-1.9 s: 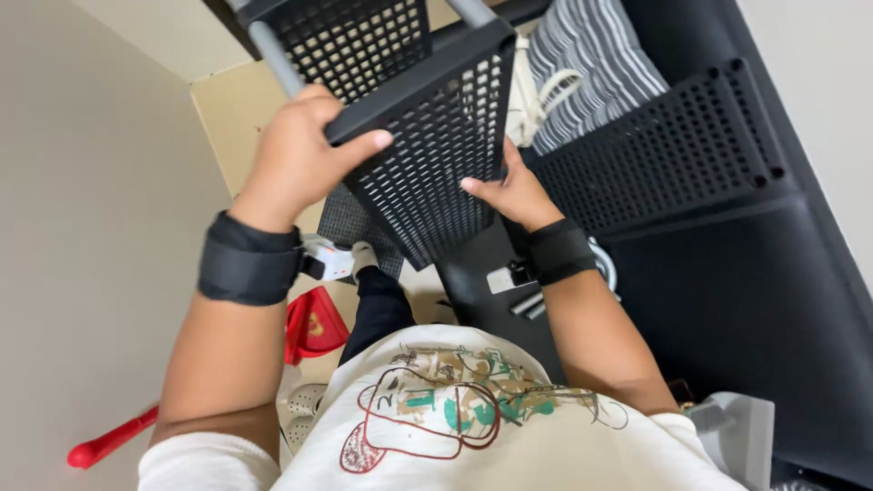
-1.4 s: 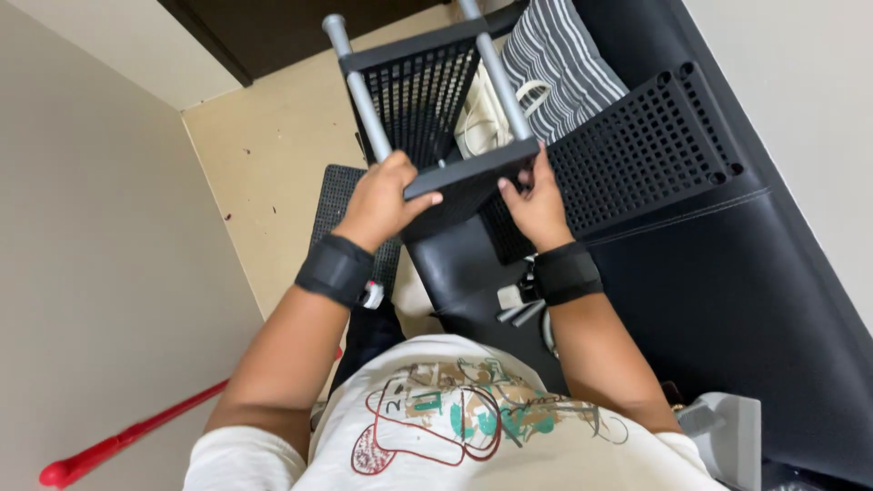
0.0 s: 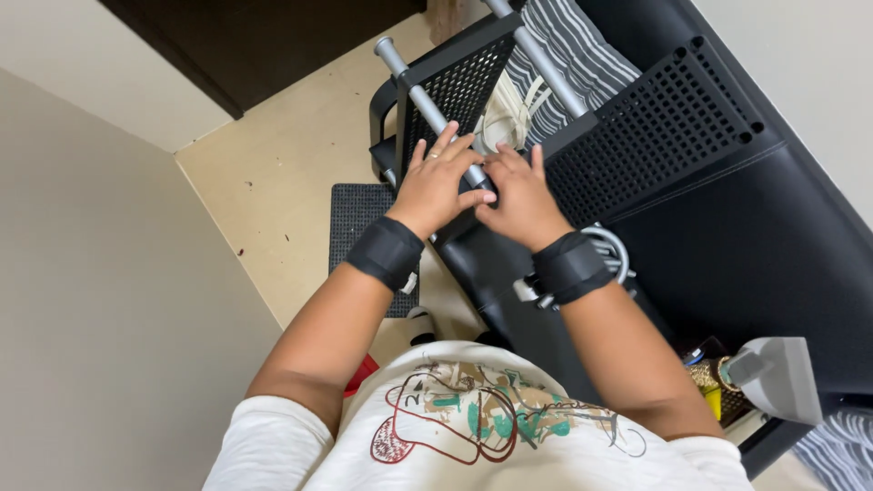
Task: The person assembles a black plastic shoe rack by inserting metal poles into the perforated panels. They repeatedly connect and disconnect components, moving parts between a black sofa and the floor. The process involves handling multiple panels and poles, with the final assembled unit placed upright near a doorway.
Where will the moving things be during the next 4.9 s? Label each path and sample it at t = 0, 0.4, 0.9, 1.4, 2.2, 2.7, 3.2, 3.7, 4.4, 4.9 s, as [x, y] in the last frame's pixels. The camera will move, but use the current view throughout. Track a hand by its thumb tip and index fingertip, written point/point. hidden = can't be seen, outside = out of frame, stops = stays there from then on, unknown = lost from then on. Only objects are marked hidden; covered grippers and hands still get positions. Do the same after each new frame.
black perforated shelf panel with poles: [511, 184] [519, 177] [531, 184] [533, 180] [526, 176] [528, 178] [534, 184] [531, 185] [527, 175] [530, 184]
black perforated panel with short feet: [453, 93] [457, 95] [459, 96] [460, 99] [452, 93] [452, 95] [457, 100] [455, 101] [445, 93] [423, 82]
short gray metal pole: [443, 134] [451, 135] [444, 141] [447, 142] [436, 135] [436, 134] [443, 140] [441, 148] [432, 138] [406, 138]
left hand: [491, 199]/[481, 162] [501, 199]/[489, 161] [488, 191]/[482, 160] [489, 189]/[483, 156] [474, 176]/[475, 147] [472, 176]/[473, 139] [487, 180]/[482, 169] [485, 179]/[478, 179] [476, 143]/[465, 162] [452, 126]/[440, 152]
right hand: [479, 211]/[482, 171] [488, 197]/[488, 164] [477, 199]/[479, 171] [479, 195]/[485, 169] [469, 184]/[470, 162] [470, 183]/[469, 160] [482, 197]/[487, 179] [475, 211]/[484, 187] [459, 200]/[475, 175] [466, 209]/[458, 169]

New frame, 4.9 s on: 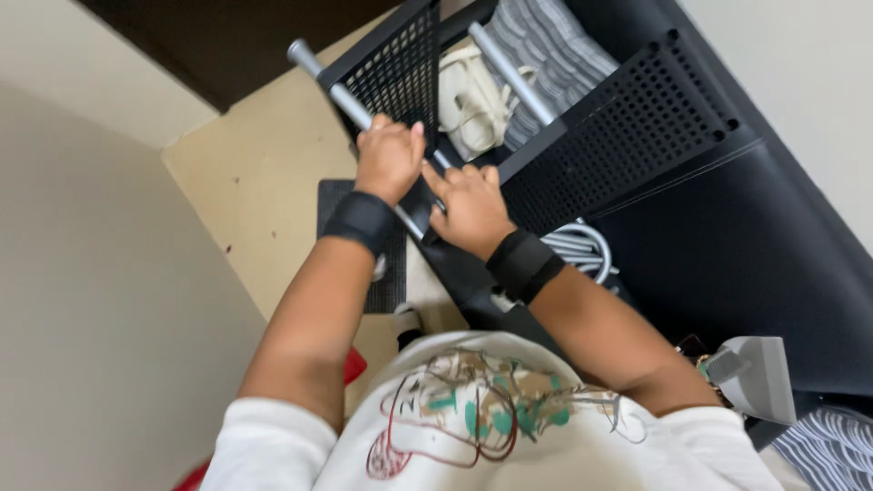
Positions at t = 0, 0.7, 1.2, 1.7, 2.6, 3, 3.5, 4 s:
black perforated shelf panel with poles: [502, 183] [508, 172] [515, 174] [517, 177] [527, 188] [526, 193] [540, 189] [566, 231]
black perforated panel with short feet: [393, 75] [416, 82] [417, 92] [418, 97] [403, 128] [445, 118] [480, 135] [496, 145]
short gray metal pole: [375, 134] [396, 128] [410, 138] [416, 155] [452, 143] [486, 102] [655, 214] [618, 306]
short gray metal pole: [511, 74] [518, 61] [524, 64] [521, 71] [536, 71] [545, 74] [558, 86] [635, 146]
left hand: [423, 122]/[413, 147] [438, 133]/[438, 131] [379, 121]/[371, 111] [381, 95]/[371, 72] [364, 118]/[360, 105] [460, 178]/[412, 126] [503, 208]/[442, 125] [502, 201]/[461, 148]
right hand: [436, 209]/[429, 167] [431, 199]/[440, 178] [436, 196]/[456, 189] [442, 205]/[460, 194] [489, 197]/[502, 181] [519, 170]/[533, 140] [699, 226]/[706, 223] [647, 230]/[657, 216]

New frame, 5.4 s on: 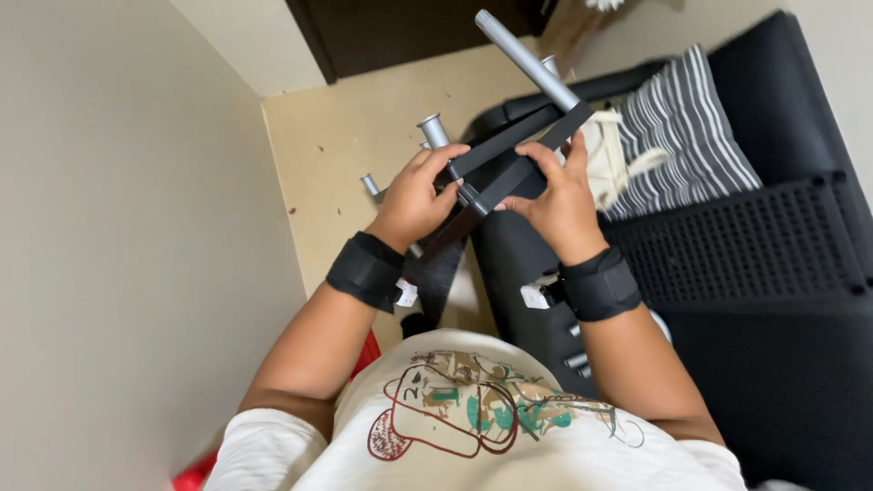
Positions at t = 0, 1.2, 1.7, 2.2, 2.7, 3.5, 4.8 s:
black perforated shelf panel with poles: [498, 184] outside outside outside outside outside outside
black perforated panel with short feet: [477, 157] outside outside outside outside outside outside
short gray metal pole: [527, 61] outside outside outside outside outside outside
left hand: [455, 186]/[464, 147] outside outside outside outside outside outside
right hand: [502, 211]/[522, 152] outside outside outside outside outside outside

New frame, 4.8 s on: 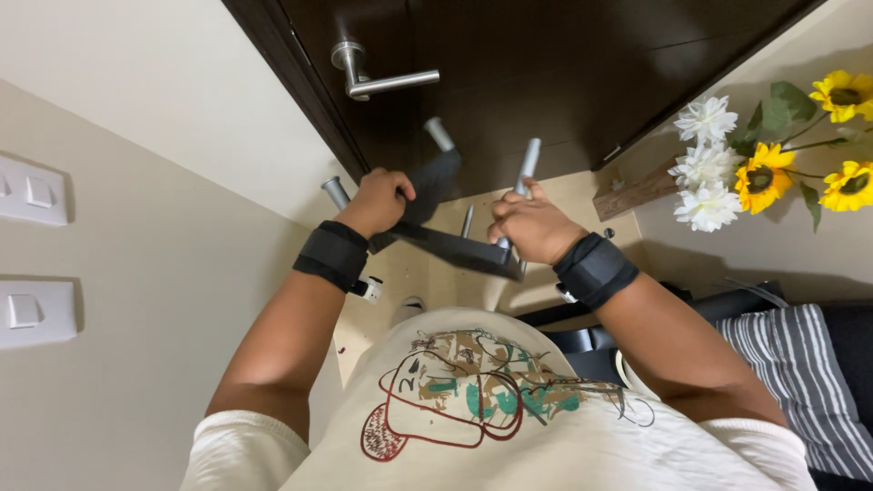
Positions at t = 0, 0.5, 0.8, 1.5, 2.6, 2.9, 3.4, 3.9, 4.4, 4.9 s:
black perforated shelf panel with poles: [457, 252] [495, 204] [484, 215] [475, 230] [460, 239] [444, 237] [428, 236] [447, 251] [469, 262] [491, 261]
black perforated panel with short feet: [416, 194] [418, 191] [455, 213] [465, 190] [447, 202] [423, 201] [402, 224] [429, 224] [454, 234] [470, 237]
short gray metal pole: [522, 184] [570, 212] [548, 227] [533, 235] [496, 233] [482, 224] [484, 227] [511, 224] [532, 244] [538, 268]
left hand: [401, 201]/[409, 198] [421, 205]/[434, 190] [473, 229]/[494, 178] [479, 231]/[489, 198] [451, 226]/[463, 206] [437, 226]/[445, 203] [418, 223]/[422, 198] [437, 245]/[451, 223] [459, 255]/[480, 225] [465, 272]/[488, 239]
right hand: [520, 240]/[498, 245] [515, 230]/[505, 210] [492, 227]/[492, 201] [478, 228]/[487, 213] [495, 246]/[504, 237] [490, 242]/[507, 220] [494, 247]/[511, 236] [524, 247]/[533, 237] [546, 269]/[554, 248] [555, 288]/[552, 267]

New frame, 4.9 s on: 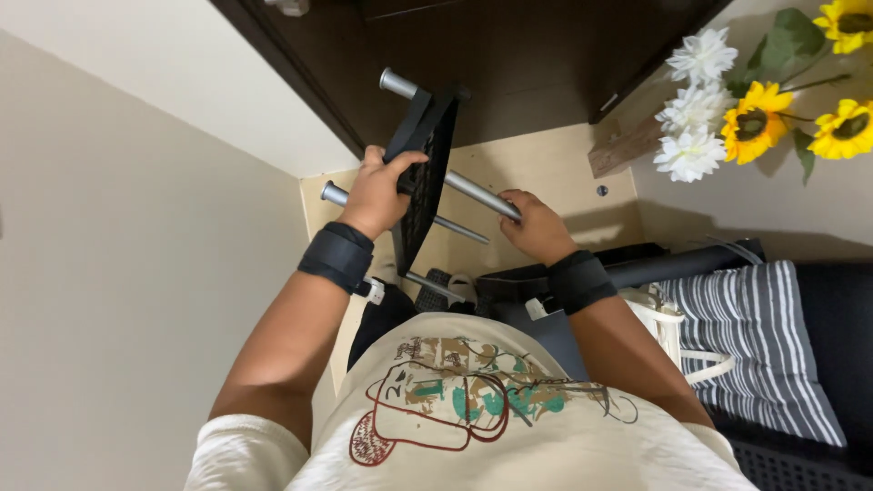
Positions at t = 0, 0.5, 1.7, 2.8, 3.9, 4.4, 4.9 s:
black perforated shelf panel with poles: [428, 184] [404, 213] [378, 262] [455, 342] outside outside outside
black perforated panel with short feet: [405, 157] [391, 180] [372, 225] [421, 281] [579, 463] [609, 445] [653, 478]
short gray metal pole: [484, 196] [475, 214] [462, 263] [537, 321] outside hidden hidden
left hand: [401, 196]/[423, 159] [388, 222]/[405, 185] [370, 275]/[387, 240] [423, 358]/[450, 329] outside outside outside
right hand: [501, 219]/[501, 196] [490, 237]/[492, 213] [482, 287]/[489, 267] [555, 355]/[558, 325] outside outside outside

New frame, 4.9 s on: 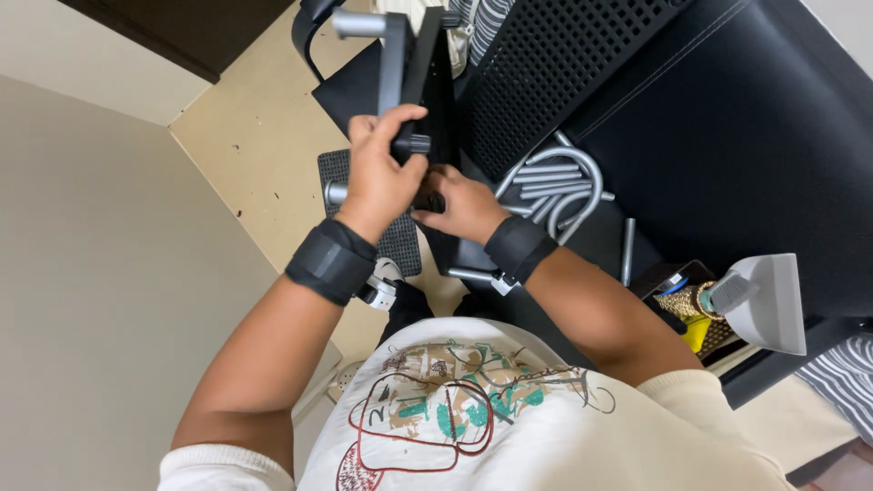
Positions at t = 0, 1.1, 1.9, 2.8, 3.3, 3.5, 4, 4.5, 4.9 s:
black perforated shelf panel with poles: [434, 143] [585, 123] [564, 117] [505, 101] [431, 96] [375, 80] [286, 140] [328, 130] [336, 148]
black perforated panel with short feet: [391, 95] [382, 62] [410, 41] [490, 7] stops
left hand: [409, 153]/[414, 111] [417, 35]/outside [473, 50]/outside [462, 165]/[438, 81] [419, 255]/[388, 188] [371, 255]/[320, 213] [321, 268]/[287, 241] [335, 265]/[331, 246] [347, 266]/[346, 264]
right hand: [413, 218]/[424, 192] [546, 175]/[548, 163] [527, 174]/[532, 163] [500, 189]/[498, 175] [417, 168]/[414, 153] [360, 151]/[357, 130] [271, 196]/[249, 117] [384, 266]/[392, 241] [381, 289]/[387, 262]

